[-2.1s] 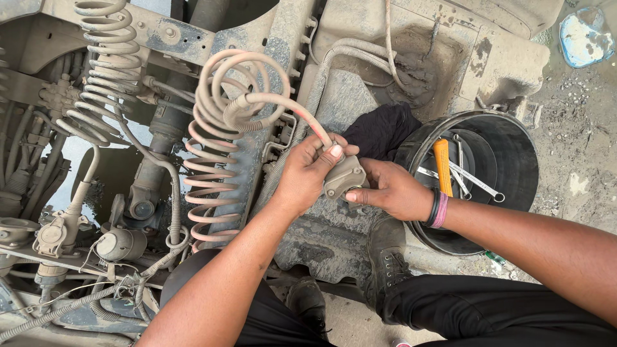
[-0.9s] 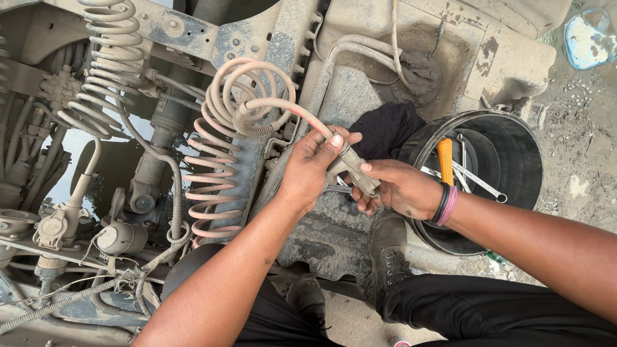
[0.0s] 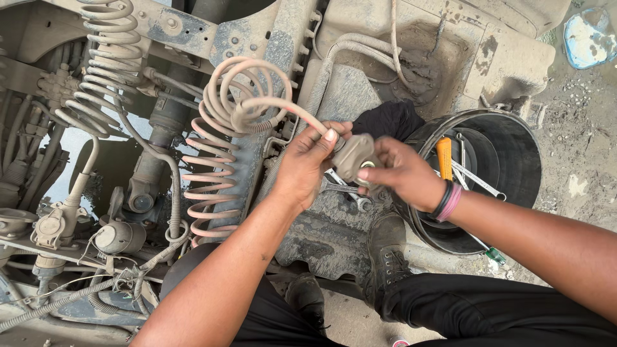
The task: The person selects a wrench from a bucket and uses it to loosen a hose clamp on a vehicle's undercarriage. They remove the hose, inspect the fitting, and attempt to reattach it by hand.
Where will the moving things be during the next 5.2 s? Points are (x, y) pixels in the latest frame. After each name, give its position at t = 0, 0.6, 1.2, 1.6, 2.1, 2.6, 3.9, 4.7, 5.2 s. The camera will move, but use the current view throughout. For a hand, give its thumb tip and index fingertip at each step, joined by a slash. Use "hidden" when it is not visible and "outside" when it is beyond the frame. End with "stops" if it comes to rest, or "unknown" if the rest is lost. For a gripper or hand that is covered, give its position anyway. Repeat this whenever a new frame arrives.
metal air hose coupling head: (355, 159) (354, 168) (359, 148) (360, 146) (354, 167) (360, 163) (362, 148) (350, 165) (361, 154)
left hand: (331, 133)/(342, 129) (339, 138)/(347, 135) (334, 135)/(342, 131) (322, 132)/(334, 126) (340, 141)/(345, 135) (342, 142)/(348, 136) (331, 139)/(334, 123) (331, 142)/(334, 126) (335, 144)/(338, 127)
right hand: (362, 172)/(362, 159) (353, 185)/(360, 171) (357, 174)/(363, 161) (383, 143)/(361, 156) (359, 184)/(371, 156) (357, 182)/(357, 170) (378, 157)/(362, 148) (351, 184)/(360, 157) (352, 179)/(359, 162)

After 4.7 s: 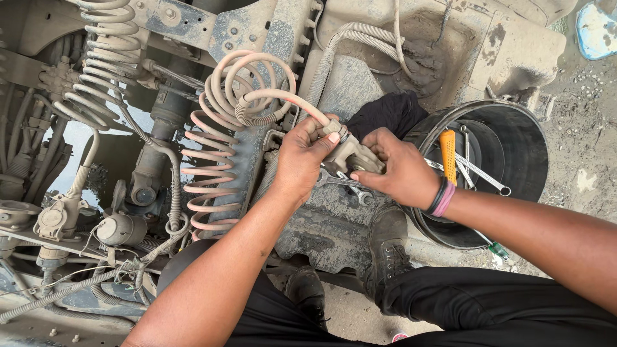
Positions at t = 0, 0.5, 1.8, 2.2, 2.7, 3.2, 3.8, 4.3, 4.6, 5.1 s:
metal air hose coupling head: (354, 158) (365, 147) (354, 168) (368, 173) (459, 163) (511, 120) (390, 153) (395, 148) (402, 155) (406, 158)
pink coiled air hose: (226, 116) (227, 113) (227, 114) (229, 110) (224, 110) (211, 105) (196, 100) (227, 127) (228, 134) (214, 143)
left hand: (335, 135)/(338, 119) (339, 137)/(342, 119) (340, 132)/(345, 116) (308, 107)/(316, 94) (298, 100)/(307, 86) (276, 94)/(261, 74) (248, 93)/(225, 57) (344, 148)/(337, 122) (354, 166)/(355, 132) (349, 161)/(349, 151)
right hand: (355, 178)/(364, 150) (356, 172)/(363, 156) (359, 185)/(367, 157) (376, 179)/(353, 176) (484, 185)/(441, 201) (528, 135)/(466, 148) (403, 150)/(386, 166) (407, 143)/(386, 159) (414, 148)/(390, 166) (422, 152)/(397, 172)

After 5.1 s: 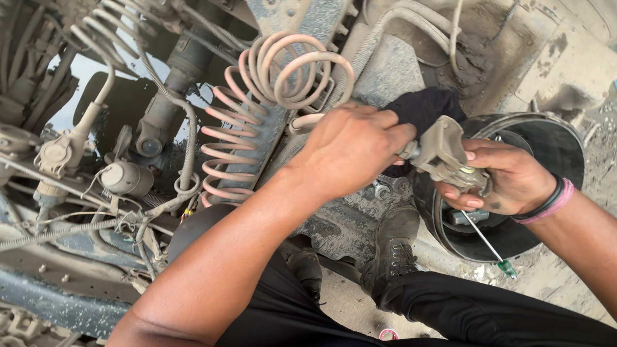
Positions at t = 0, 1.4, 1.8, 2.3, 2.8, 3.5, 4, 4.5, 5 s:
metal air hose coupling head: (449, 158) (441, 161) (433, 163) (431, 167) (426, 168) (428, 166) (429, 171) (423, 169) (420, 168)
left hand: (393, 150)/(396, 139) (395, 165)/(388, 145) (397, 173)/(407, 135) (393, 174)/(395, 145) (388, 176)/(388, 152) (382, 169)/(391, 147) (386, 180)/(381, 162) (385, 180)/(375, 164) (381, 181)/(371, 165)
right hand: (471, 155)/(435, 171) (456, 156)/(431, 172) (448, 158)/(424, 174) (443, 161)/(419, 174) (438, 165)/(414, 176) (440, 162)/(415, 173) (441, 166)/(421, 181) (436, 163)/(414, 179) (431, 163)/(410, 180)

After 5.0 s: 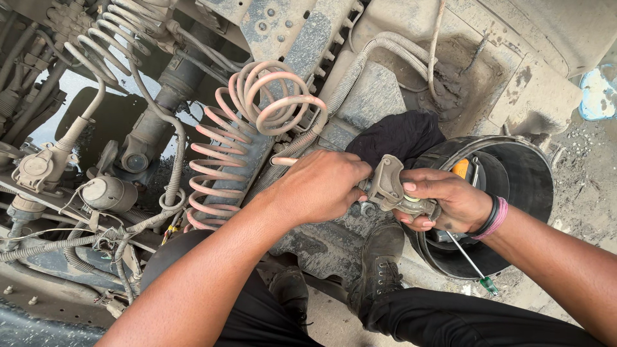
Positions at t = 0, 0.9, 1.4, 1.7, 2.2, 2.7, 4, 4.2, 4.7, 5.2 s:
metal air hose coupling head: (398, 189) (397, 191) (396, 191) (397, 191) (395, 191) (393, 192) (390, 191) (390, 192) (387, 196) (386, 197)
right hand: (409, 184)/(389, 200) (406, 185)/(390, 202) (406, 185)/(389, 202) (405, 186)/(388, 202) (403, 186)/(386, 200) (403, 191)/(386, 202) (403, 179)/(384, 201) (399, 186)/(381, 200) (392, 193)/(377, 202) (391, 194)/(376, 203)

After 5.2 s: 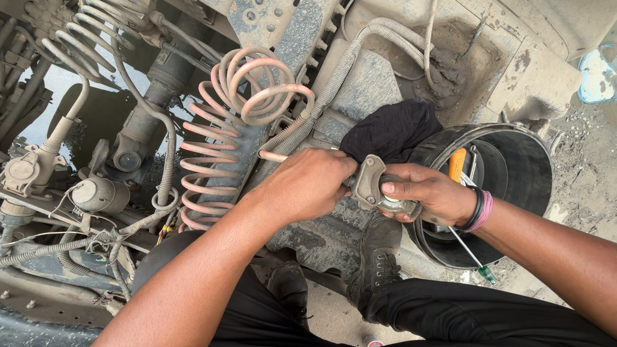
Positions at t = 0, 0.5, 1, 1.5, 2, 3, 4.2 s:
metal air hose coupling head: (380, 189) (379, 189) (378, 188) (375, 185) (375, 184) (373, 186) (380, 163)
left hand: (346, 194)/(342, 179) (343, 193)/(341, 176) (340, 192)/(342, 174) (340, 189)/(341, 171) (340, 189)/(338, 172) (335, 190)/(337, 174) (334, 171)/(346, 149)
right hand: (385, 186)/(370, 196) (384, 188)/(366, 191) (384, 188)/(364, 192) (381, 184)/(365, 190) (383, 182)/(365, 190) (379, 185)/(359, 188) (385, 170)/(369, 159)

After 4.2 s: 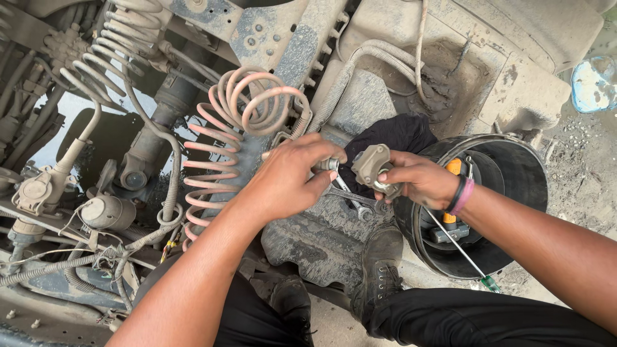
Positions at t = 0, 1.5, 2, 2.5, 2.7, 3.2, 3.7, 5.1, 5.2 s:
metal air hose coupling head: (376, 171) (401, 148) (500, 183) (525, 202) (508, 206) (510, 220) (508, 260) (494, 292) (490, 289)
pink coiled air hose: (229, 132) (347, 140) (352, 130) (343, 134) (346, 139) (344, 143) stops
left hand: (330, 177)/(341, 156) (370, 184)/(369, 176) (386, 181)/(399, 163) (371, 187)/(382, 173) (379, 192)/(389, 177) (392, 195)/(402, 181) (395, 195)/(404, 180) stops
right hand: (381, 176)/(366, 167) (405, 158)/(398, 152) (504, 208)/(483, 180) (512, 221)/(511, 194) (495, 231)/(494, 196) (505, 251)/(499, 203) (521, 269)/(505, 229) (503, 295)/(494, 267) (501, 293)/(494, 264)

